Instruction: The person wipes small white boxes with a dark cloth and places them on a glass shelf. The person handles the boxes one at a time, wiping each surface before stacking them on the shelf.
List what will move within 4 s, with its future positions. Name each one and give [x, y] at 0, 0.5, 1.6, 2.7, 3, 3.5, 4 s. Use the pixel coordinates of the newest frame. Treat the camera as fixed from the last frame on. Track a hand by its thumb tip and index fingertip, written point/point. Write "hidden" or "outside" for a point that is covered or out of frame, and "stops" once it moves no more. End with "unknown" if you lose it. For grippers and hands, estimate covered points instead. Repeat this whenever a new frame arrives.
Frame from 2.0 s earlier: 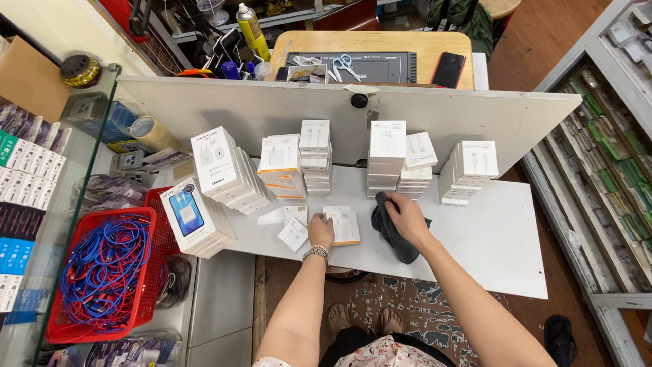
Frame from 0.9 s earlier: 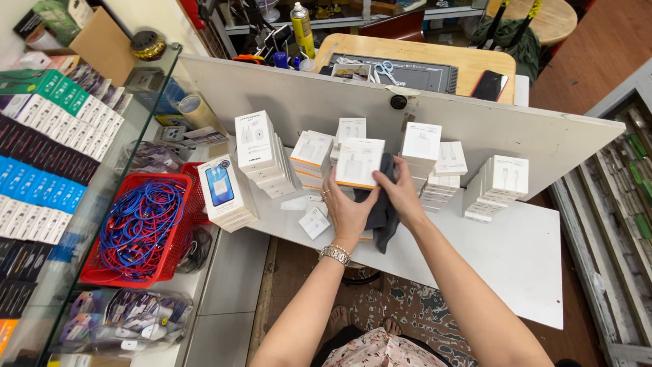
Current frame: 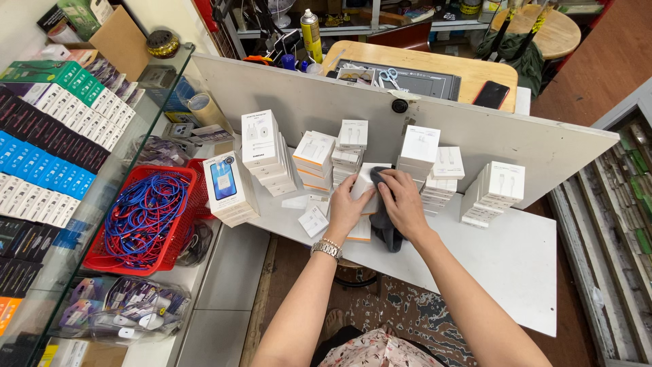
dark grey cloth: [385, 212] [385, 213] [399, 229] [400, 250] [412, 230] stops
white box with orange stripe: [368, 186] [373, 187] [378, 218] [352, 206] [359, 212] [354, 217] [358, 222]
left hand: [374, 189]/[363, 176] [379, 193]/[370, 179] [380, 216]/[375, 200] [345, 199]/[337, 193] [351, 207]/[343, 203] [347, 214]/[344, 213] [300, 149]/[283, 142]
right hand: [381, 184]/[380, 174] [383, 191]/[381, 181] [388, 194]/[386, 189] [409, 208]/[414, 206] [370, 222]/[371, 212] [365, 225]/[369, 220] [328, 162]/[328, 155]

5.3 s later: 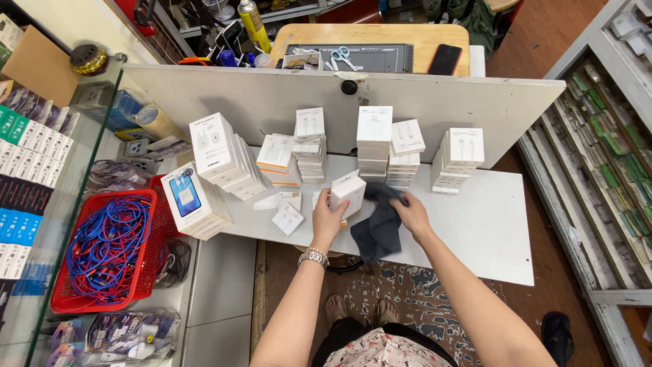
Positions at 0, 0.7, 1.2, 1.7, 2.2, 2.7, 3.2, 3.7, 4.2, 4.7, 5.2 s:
dark grey cloth: [378, 222] [375, 189] [379, 209] [390, 216] [380, 216] [372, 234] [374, 200] [373, 206] stops
white box with orange stripe: [347, 193] [360, 212] [359, 206] [357, 196] [358, 197] [357, 191] [336, 185] [334, 190] [332, 194] [330, 206] [332, 205]
left hand: [349, 200]/[337, 190] [362, 210]/[356, 199] [363, 204]/[358, 191] [356, 200]/[350, 187] [355, 200]/[348, 186] [345, 190]/[346, 184] [333, 181]/[338, 184] [323, 182]/[329, 182] [315, 180]/[315, 185] [317, 194]/[308, 196] [318, 202]/[323, 210]
right hand: [393, 202]/[397, 202] [391, 184]/[390, 177] [373, 196]/[376, 185] [399, 190]/[401, 183] [400, 184]/[401, 178] [387, 190]/[374, 196] [347, 214]/[346, 198] [357, 229]/[355, 203] [353, 197]/[375, 176] [339, 214]/[345, 204] [340, 207]/[347, 211]

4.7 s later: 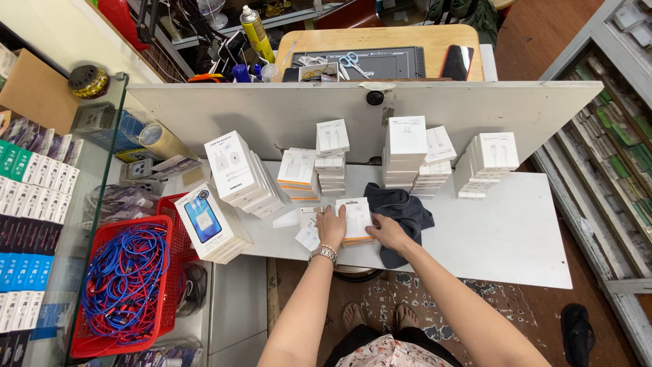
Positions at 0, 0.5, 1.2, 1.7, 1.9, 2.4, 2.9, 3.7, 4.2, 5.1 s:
white box with orange stripe: [354, 219] [354, 218] [347, 217] [306, 289] [284, 337] outside outside outside outside outside
left hand: [342, 208]/[331, 211] [342, 216]/[345, 224] [330, 222]/[337, 228] [290, 290]/[306, 287] [269, 342]/[284, 333] outside outside outside outside outside
right hand: [367, 229]/[372, 217] [367, 221]/[372, 223] [360, 214]/[363, 217] [315, 264]/[317, 266] [293, 306]/[296, 304] outside outside outside outside outside

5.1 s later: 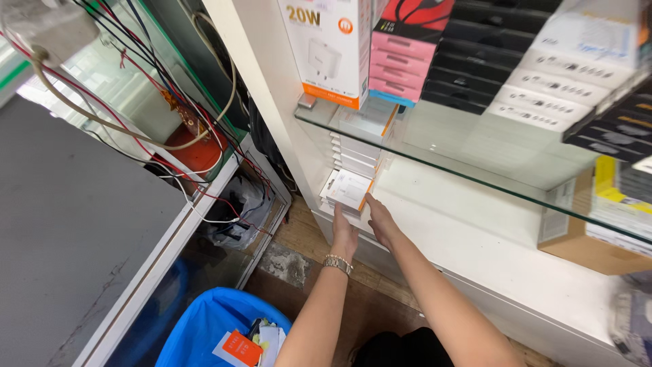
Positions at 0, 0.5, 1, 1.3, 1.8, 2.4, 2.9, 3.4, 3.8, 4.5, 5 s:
white box with orange stripe: [347, 191] [340, 227] [340, 227] [340, 227] [340, 227] hidden hidden hidden hidden hidden hidden
left hand: [337, 204]/[343, 205] [385, 216]/[398, 217] [509, 251]/[510, 245] [636, 303]/[636, 296] outside outside outside outside outside outside outside
right hand: [368, 194]/[370, 200] [411, 212]/[418, 204] [544, 266]/[527, 250] outside outside outside outside outside outside unknown

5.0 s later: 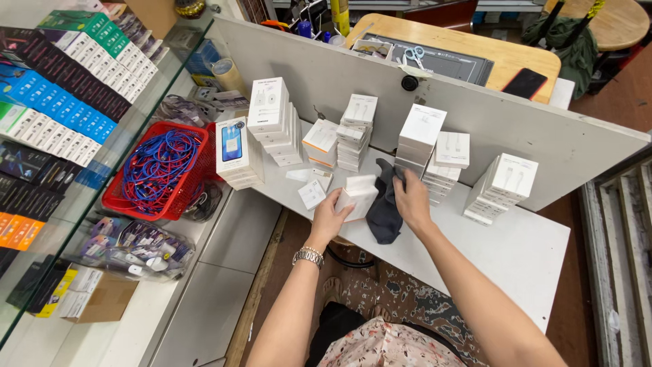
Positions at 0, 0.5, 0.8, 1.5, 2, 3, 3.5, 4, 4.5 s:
dark grey cloth: [385, 206] [384, 218] [392, 207] [370, 207] [359, 197] [407, 205] stops
white box with orange stripe: [358, 198] [364, 213] [360, 203] [337, 180] [335, 174] [339, 194] [350, 196] stops
left hand: [354, 207]/[346, 189] [361, 215]/[360, 199] [355, 210]/[350, 192] [332, 186]/[329, 179] [334, 179]/[334, 179] [332, 193]/[324, 187] [346, 198]/[336, 190] [326, 150]/[307, 137] [327, 158]/[290, 141]
right hand: [390, 179]/[390, 171] [373, 195]/[374, 182] [381, 182]/[384, 173] [366, 188]/[368, 178] [361, 176]/[360, 166] [353, 197]/[357, 188] [376, 217]/[382, 207] [377, 204]/[384, 188] [344, 171]/[350, 169]

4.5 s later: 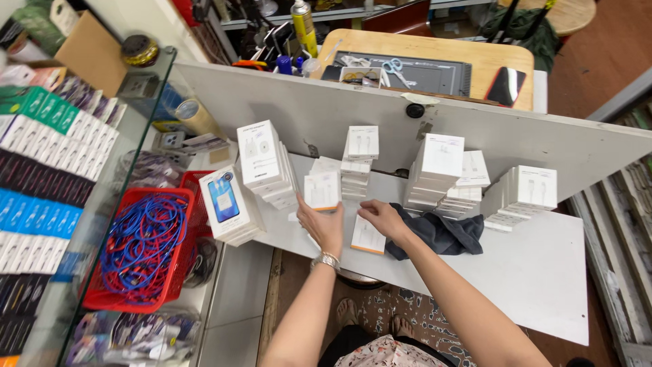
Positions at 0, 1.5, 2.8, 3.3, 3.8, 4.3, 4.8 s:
dark grey cloth: [438, 233] [455, 236] [454, 264] [443, 251] [450, 247] stops
white box with orange stripe: [322, 191] [415, 232] [425, 253] [389, 234] [369, 231] [373, 238] [373, 238]
white box with orange stripe: [326, 166] [326, 166] [326, 166] [326, 166] [326, 166] [327, 175] [325, 190]
left hand: [341, 204]/[296, 194] [430, 245]/[416, 229] [434, 263]/[427, 243] [385, 236]/[368, 223] [362, 228]/[355, 222] [341, 192]/[306, 169] [343, 201]/[298, 188]
right hand: [360, 212]/[363, 205] [443, 245]/[438, 232] [450, 238]/[444, 230] [436, 234]/[433, 227] [378, 237]/[389, 226] [352, 204]/[355, 196] [334, 194]/[341, 185]

